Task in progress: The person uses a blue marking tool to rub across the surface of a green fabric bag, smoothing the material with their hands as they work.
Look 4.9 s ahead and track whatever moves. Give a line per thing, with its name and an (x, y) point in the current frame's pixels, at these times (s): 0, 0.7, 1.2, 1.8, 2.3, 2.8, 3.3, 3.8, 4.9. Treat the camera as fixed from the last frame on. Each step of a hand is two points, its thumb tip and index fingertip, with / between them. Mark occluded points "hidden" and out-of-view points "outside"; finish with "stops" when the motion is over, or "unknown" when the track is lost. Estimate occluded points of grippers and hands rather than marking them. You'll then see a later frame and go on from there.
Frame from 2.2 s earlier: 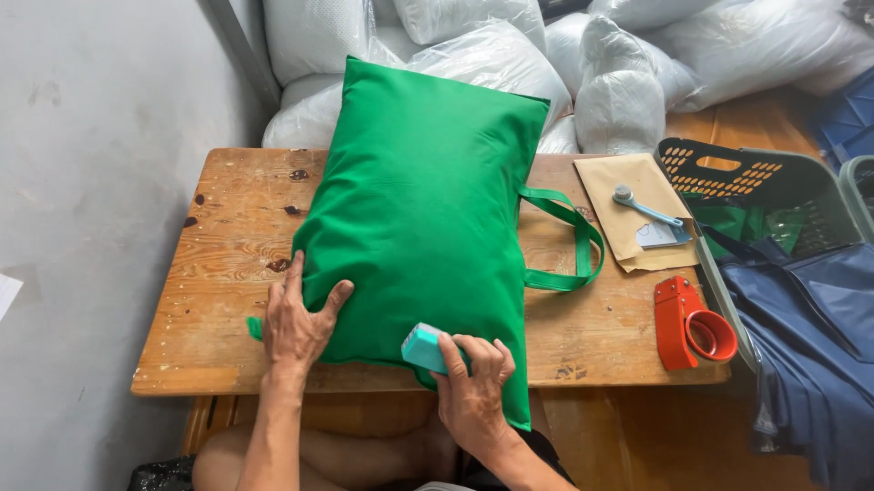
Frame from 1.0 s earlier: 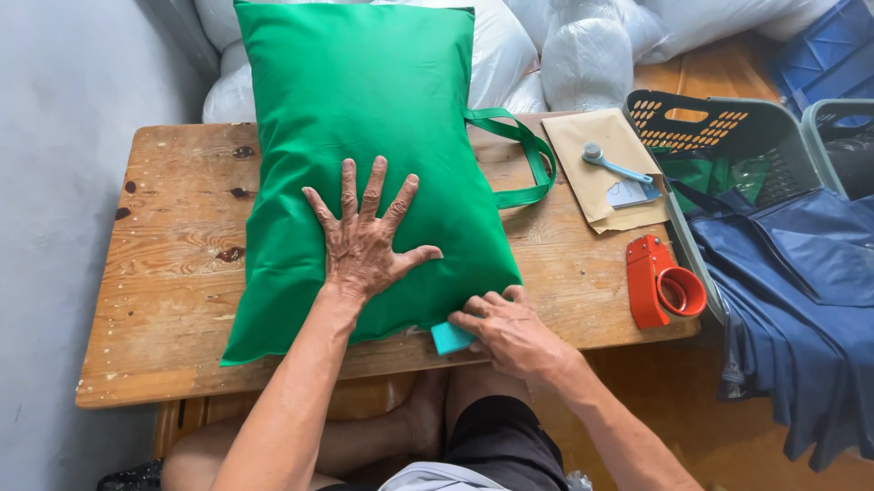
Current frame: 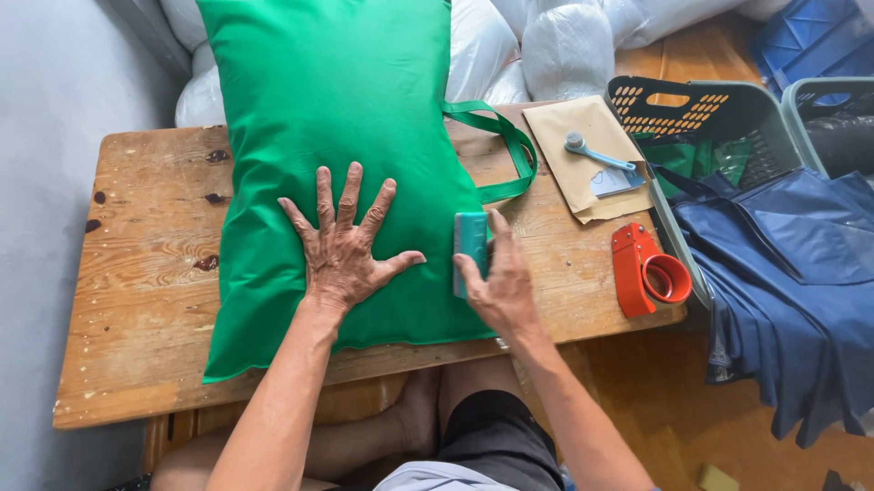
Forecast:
teal block-shaped brush: (471, 254) (560, 315) (397, 295) (366, 273) (358, 337) (328, 298) (326, 389) (442, 301) (354, 400)
left hand: (421, 257)/(396, 184) (418, 256)/(393, 184) (384, 228)/(382, 184) (388, 235)/(369, 163) (389, 242)/(364, 165) (388, 243)/(365, 170) (384, 242)/(341, 163) (318, 266)/(295, 257) (408, 240)/(394, 172)
right hand: (457, 260)/(491, 210) (555, 326)/(575, 280) (396, 311)/(393, 280) (370, 294)/(367, 256) (361, 359)/(349, 326) (322, 319)/(321, 283) (334, 410)/(319, 374) (444, 324)/(440, 289) (362, 415)/(341, 383)

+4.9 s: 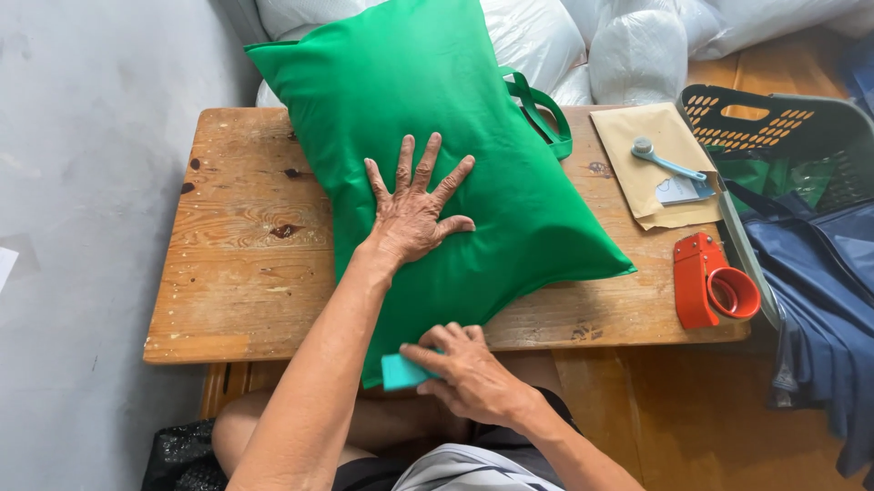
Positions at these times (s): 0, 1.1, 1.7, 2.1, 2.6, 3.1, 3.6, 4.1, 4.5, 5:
teal block-shaped brush: (412, 370) hidden hidden hidden (388, 368) (420, 302) (362, 370) (332, 205) (356, 307) (376, 245)
left hand: (476, 225)/(471, 159) (471, 221)/(474, 149) (474, 212)/(476, 143) (477, 215)/(474, 144) (476, 215)/(471, 146) (380, 341)/(364, 334) (387, 367)/(379, 354) (387, 364)/(383, 372) (381, 367)/(381, 368) (376, 371)/(377, 375)
right hand: (419, 384)/(402, 352) (384, 320)/(380, 293) (380, 336)/(380, 312) (354, 440)/(355, 430) (391, 386)/(378, 348) (419, 322)/(427, 276) (375, 380)/(345, 363) (357, 214)/(323, 189) (358, 321)/(359, 293) (381, 253)/(374, 232)

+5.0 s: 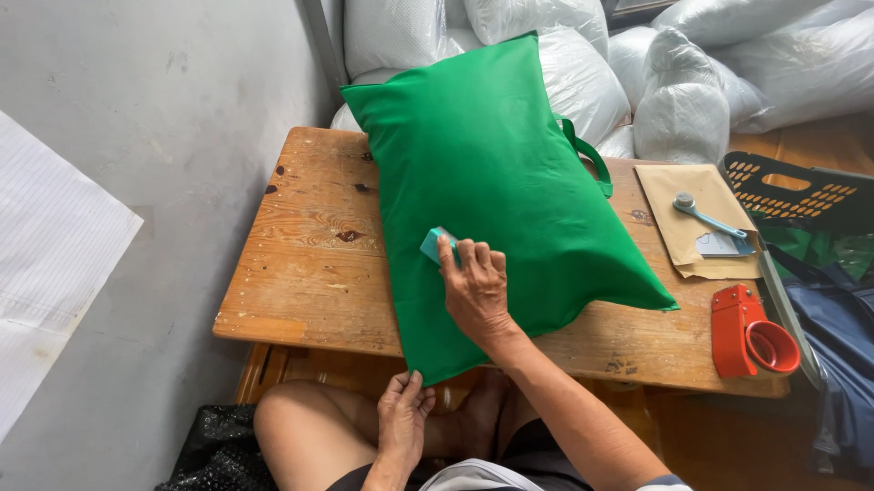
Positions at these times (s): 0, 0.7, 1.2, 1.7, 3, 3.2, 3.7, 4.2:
stuffed green fabric bag: (485, 205) (479, 202) (476, 202) (479, 198) (485, 203) (480, 207) (479, 205) (467, 228)
teal block-shaped brush: (444, 250) (361, 390) (443, 303) (407, 406) (492, 367) (548, 289) (515, 304) (491, 294)
left hand: (417, 374)/(416, 379) (406, 386)/(394, 380) (409, 379)/(408, 379) (353, 388)/(409, 374) (443, 355)/(435, 340) (397, 342)/(401, 338) (477, 335)/(464, 315) (449, 346)/(440, 334)
right hand: (447, 257)/(443, 238) (365, 394)/(358, 371) (449, 318)/(440, 293) (408, 425)/(402, 387) (498, 380)/(483, 343) (546, 311)/(559, 262) (514, 322)/(521, 283) (501, 306)/(474, 291)

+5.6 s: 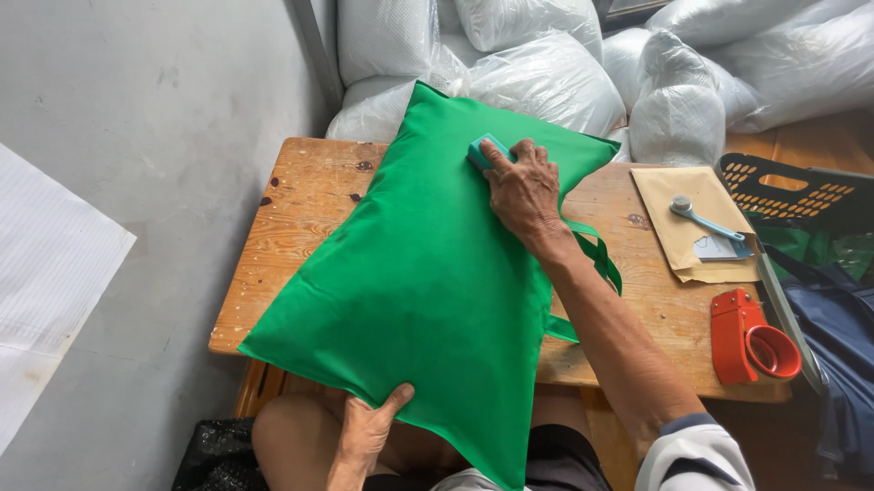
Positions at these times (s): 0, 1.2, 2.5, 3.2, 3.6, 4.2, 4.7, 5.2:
stuffed green fabric bag: (444, 270) (442, 272) (431, 272) (420, 290) (414, 279) (410, 283) (404, 290) (404, 281)
teal block-shaped brush: (493, 155) (381, 208) (455, 162) (541, 177) (399, 366) (550, 190) (536, 178) (378, 299)
left hand: (411, 387)/(400, 368) (410, 393)/(394, 369) (414, 394)/(382, 426) (357, 424)/(353, 396) (352, 357)/(292, 311) (451, 375)/(381, 323) (449, 376)/(380, 325) (449, 384)/(385, 337)
right hand: (486, 173)/(483, 141) (383, 224)/(364, 207) (450, 181)/(440, 148) (534, 190)/(537, 153) (405, 389)/(369, 376) (545, 201)/(555, 164) (521, 188)/(523, 157) (378, 318)/(358, 301)

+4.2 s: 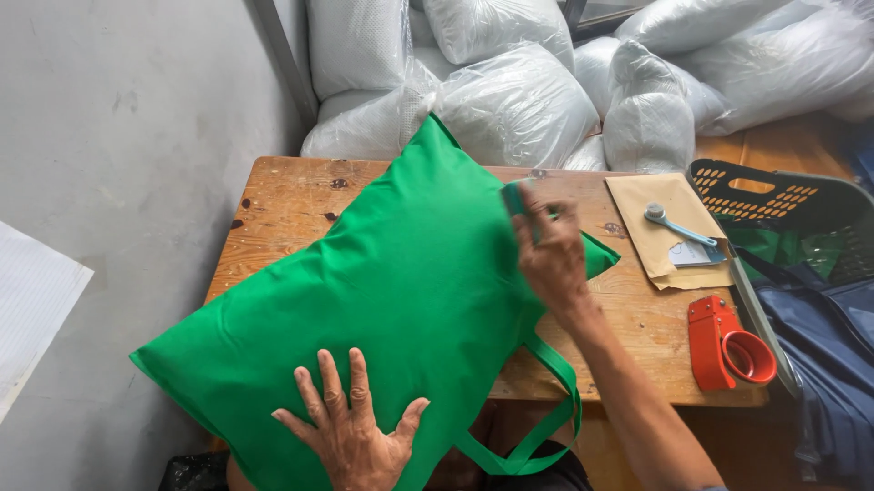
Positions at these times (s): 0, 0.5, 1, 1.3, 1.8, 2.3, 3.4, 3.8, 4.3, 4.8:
teal block-shaped brush: (520, 207) (508, 194) (350, 330) (483, 179) (319, 272) (454, 153) (519, 174) (414, 281) (427, 350) (566, 221)
left hand: (428, 401)/(352, 352) (426, 402)/(352, 354) (426, 410)/(358, 365) (433, 408)/(363, 359) (426, 407)/(360, 366) (429, 408)/(359, 363) (430, 406)/(358, 362) (425, 405)/(353, 360) (391, 397)/(355, 355) (385, 396)/(351, 357)
right hand: (517, 219)/(524, 182) (493, 205)/(494, 174) (347, 350)/(326, 334) (481, 184)/(484, 162) (323, 289)/(296, 268) (441, 162)/(444, 141) (517, 180)/(524, 154) (420, 295)/(395, 277) (427, 375)/(421, 353) (566, 227)/(575, 204)

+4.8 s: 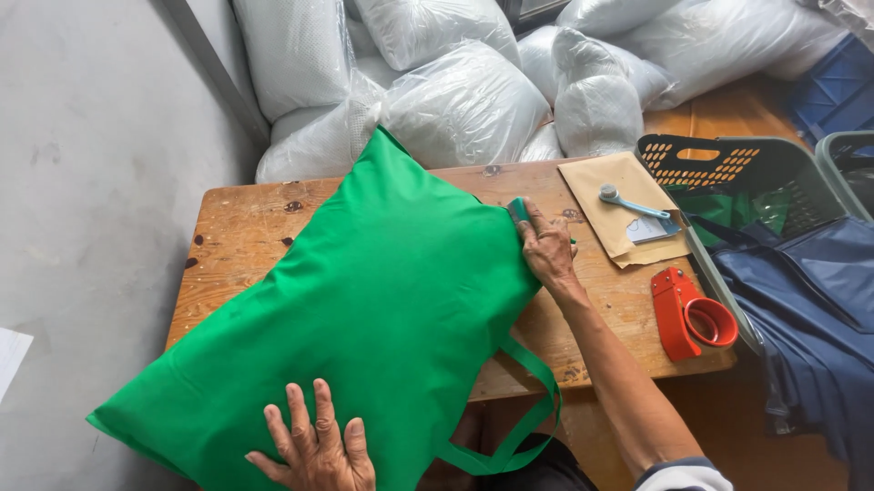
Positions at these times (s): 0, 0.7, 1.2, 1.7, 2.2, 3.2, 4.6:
stuffed green fabric bag: (344, 334) (336, 337) (341, 319) (344, 303) (339, 259) (347, 242) (357, 218)
teal block-shaped brush: (522, 215) (497, 204) (594, 283) (510, 325) (615, 367) (629, 198) (629, 198)
small light blue round-headed brush: (634, 205) (634, 205) (634, 205) (634, 205) (634, 205) (637, 203) (639, 166)
right hand: (522, 221)/(528, 197) (483, 212)/(487, 186) (591, 270)/(579, 276) (475, 332)/(492, 311) (592, 387)/(569, 360) (649, 216)/(643, 215) (637, 178)/(638, 168)

